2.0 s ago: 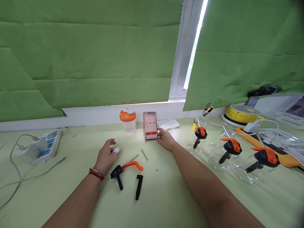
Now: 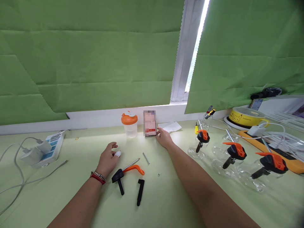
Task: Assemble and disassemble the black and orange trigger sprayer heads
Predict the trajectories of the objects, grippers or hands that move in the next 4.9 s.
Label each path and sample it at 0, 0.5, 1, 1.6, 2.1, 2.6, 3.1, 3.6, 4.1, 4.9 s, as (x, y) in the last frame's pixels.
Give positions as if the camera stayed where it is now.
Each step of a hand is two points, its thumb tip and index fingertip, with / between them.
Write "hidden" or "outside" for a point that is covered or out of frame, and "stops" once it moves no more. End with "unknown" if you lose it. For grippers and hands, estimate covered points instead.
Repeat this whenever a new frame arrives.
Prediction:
black sprayer head with metal nozzle: (118, 175) (118, 175) (118, 175) (121, 178) (119, 183) (114, 178) (113, 179) (120, 187) (130, 199) (127, 192)
orange trigger lever: (135, 167) (135, 167) (135, 167) (135, 167) (135, 167) (138, 168) (139, 168) (156, 173) (157, 174) (158, 176)
left hand: (120, 152)/(117, 143) (121, 155)/(122, 153) (114, 166)/(121, 167) (126, 185)/(122, 183) (125, 191)/(121, 187) (122, 183)/(116, 178) (122, 185)/(116, 177) (133, 206)/(129, 184) (146, 225)/(139, 193) (140, 211)/(134, 186)
right hand: (157, 136)/(157, 128) (160, 142)/(157, 134) (168, 156)/(164, 146) (169, 171)/(167, 160) (166, 179)/(161, 169) (157, 184)/(144, 180) (155, 184)/(147, 180) (169, 174)/(167, 176) (168, 176)/(163, 171) (168, 177)/(165, 176)

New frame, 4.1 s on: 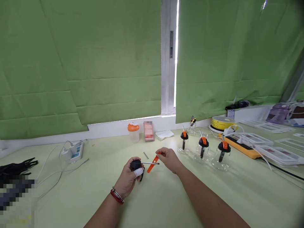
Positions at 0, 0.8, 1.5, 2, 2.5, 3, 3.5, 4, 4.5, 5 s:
black sprayer head with metal nozzle: (136, 165) (134, 164) (137, 166) (139, 167) (141, 169) (143, 172) (137, 168) (128, 164) (129, 165) (137, 169)
orange trigger lever: (154, 162) (154, 163) (160, 166) (162, 165) (157, 164) (149, 169) (144, 163) (134, 156) (136, 158) (144, 163)
thin metal spring: (146, 155) (146, 155) (146, 155) (146, 155) (146, 155) (146, 155) (146, 155) (146, 155) (148, 154) (156, 145)
left hand: (144, 169)/(141, 160) (141, 167)/(138, 159) (146, 170)/(143, 162) (148, 172)/(144, 162) (150, 176)/(146, 165) (152, 179)/(148, 168) (135, 159)/(140, 162) (125, 157)/(130, 156) (128, 158)/(131, 159) (135, 160)/(140, 162)
right hand: (158, 155)/(156, 154) (158, 154)/(157, 155) (154, 160)/(153, 160) (155, 156)/(152, 157) (155, 169)/(150, 157) (149, 173)/(142, 169) (154, 154)/(151, 156) (149, 158)/(150, 159) (152, 155)/(150, 157) (159, 140)/(159, 140)

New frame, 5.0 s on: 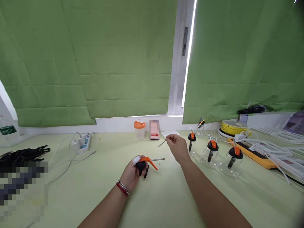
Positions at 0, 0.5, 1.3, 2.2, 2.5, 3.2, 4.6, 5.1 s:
black sprayer head with metal nozzle: (142, 165) (147, 169) (147, 169) (149, 171) (148, 173) (144, 167) (134, 161) (135, 159)
orange trigger lever: (149, 160) (155, 165) (153, 164) (154, 167) (154, 169) (142, 165) (136, 152) (139, 152)
black plastic pump tube: (146, 172) (146, 172) (146, 172) (146, 172) hidden hidden (150, 167) (150, 164)
thin metal spring: (162, 144) (151, 155) (150, 157) (149, 160) (149, 162) hidden hidden hidden
left hand: (141, 156)/(146, 159) (146, 160)/(152, 163) (145, 159)/(150, 162) (147, 158)/(153, 165) (149, 160)/(153, 168) (142, 155)/(149, 159) (137, 156)/(137, 154) (142, 159)/(139, 155)
right hand: (166, 139)/(166, 139) (153, 151)/(151, 152) (152, 152)/(151, 153) (151, 154)/(149, 156) (150, 156)/(149, 157) (146, 173)/(142, 167) (152, 169)/(147, 165) (150, 167)/(145, 165)

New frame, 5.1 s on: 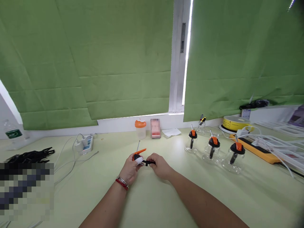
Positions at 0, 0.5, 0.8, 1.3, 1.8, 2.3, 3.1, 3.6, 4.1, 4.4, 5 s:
black sprayer head with metal nozzle: (137, 158) (137, 158) (137, 158) (137, 159) (137, 158) (138, 157) (136, 156) (139, 153) (142, 151) (141, 152) (143, 155)
orange trigger lever: (140, 151) (141, 151) (141, 151) (141, 152) (141, 151) (142, 150) (141, 151) (139, 158) hidden hidden hidden
black plastic pump tube: (151, 163) (151, 162) (152, 162) (154, 161) (152, 161) (151, 162) (148, 164) (149, 170) (150, 166) stops
left hand: (143, 157)/(141, 154) (145, 162)/(141, 156) (145, 162)/(142, 156) (145, 162)/(141, 157) (145, 160)/(142, 156) (146, 161)/(143, 156) (141, 157)/(135, 149) (148, 160)/(137, 145) (149, 169)/(142, 146) (149, 171)/(141, 146) (151, 172)/(143, 146)
right hand: (152, 165)/(147, 163) (152, 164)/(148, 162) (152, 164)/(148, 162) (154, 163)/(150, 160) (152, 163)/(149, 162) (152, 165)/(149, 163) (148, 168)/(142, 163) (146, 168)/(143, 160) (147, 162)/(146, 158) stops

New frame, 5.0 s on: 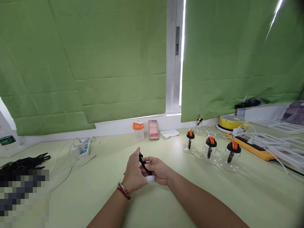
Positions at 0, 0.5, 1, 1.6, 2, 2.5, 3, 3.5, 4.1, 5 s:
black sprayer head with metal nozzle: (141, 158) (143, 160) (143, 168) (146, 175) (146, 176) (146, 176) (148, 179) stops
orange trigger lever: hidden hidden (136, 177) (138, 183) (138, 184) (137, 184) (138, 186) stops
black plastic pump tube: (147, 170) (149, 172) (139, 168) (143, 168) (144, 169) (144, 169) stops
tiny metal fitting: hidden hidden (160, 162) (161, 163) (148, 162) hidden hidden hidden hidden hidden
left hand: (150, 175)/(141, 148) (154, 176)/(144, 149) (142, 158)/(139, 151) (145, 159)/(147, 159) (145, 160)/(148, 160) (146, 162)/(151, 162) (148, 165)/(152, 168) stops
right hand: (144, 165)/(143, 161) (144, 167)/(144, 162) (163, 161)/(161, 158) (163, 166)/(162, 165) (150, 164)/(148, 164) (147, 170)/(146, 169) (149, 173)/(148, 172) (149, 175)/(148, 170) (148, 179)/(148, 171) (147, 179)/(151, 170)

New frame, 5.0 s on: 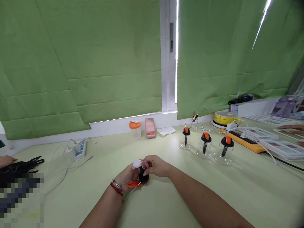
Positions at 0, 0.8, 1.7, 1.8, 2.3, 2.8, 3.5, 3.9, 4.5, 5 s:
black sprayer head with metal nozzle: (144, 177) (144, 178) (143, 178) (143, 177) (143, 177) (143, 178) (142, 178) (142, 168) (138, 156) (142, 168)
orange trigger lever: (134, 185) (135, 185) (134, 184) (133, 184) (133, 184) (133, 185) (132, 185) (135, 179) (143, 150) (144, 161)
black plastic pump tube: (141, 170) (141, 170) (141, 170) (141, 170) (141, 170) (141, 171) (140, 171) (139, 165) (145, 165) (151, 172)
left hand: (144, 162)/(151, 164) (144, 161)/(151, 166) (143, 161)/(149, 168) (143, 162)/(150, 167) (143, 162)/(148, 167) (144, 162)/(148, 168) (143, 162)/(148, 168) (138, 158)/(145, 157) (141, 157)/(140, 151) (149, 165)/(144, 169)
right hand: (144, 177)/(147, 168) (144, 177)/(145, 168) (143, 176)/(144, 169) (143, 176)/(144, 169) (144, 173)/(144, 170) (145, 175)/(144, 170) (145, 173)/(143, 170) (143, 163)/(145, 163) (147, 171)/(150, 174) (155, 174)/(155, 173)

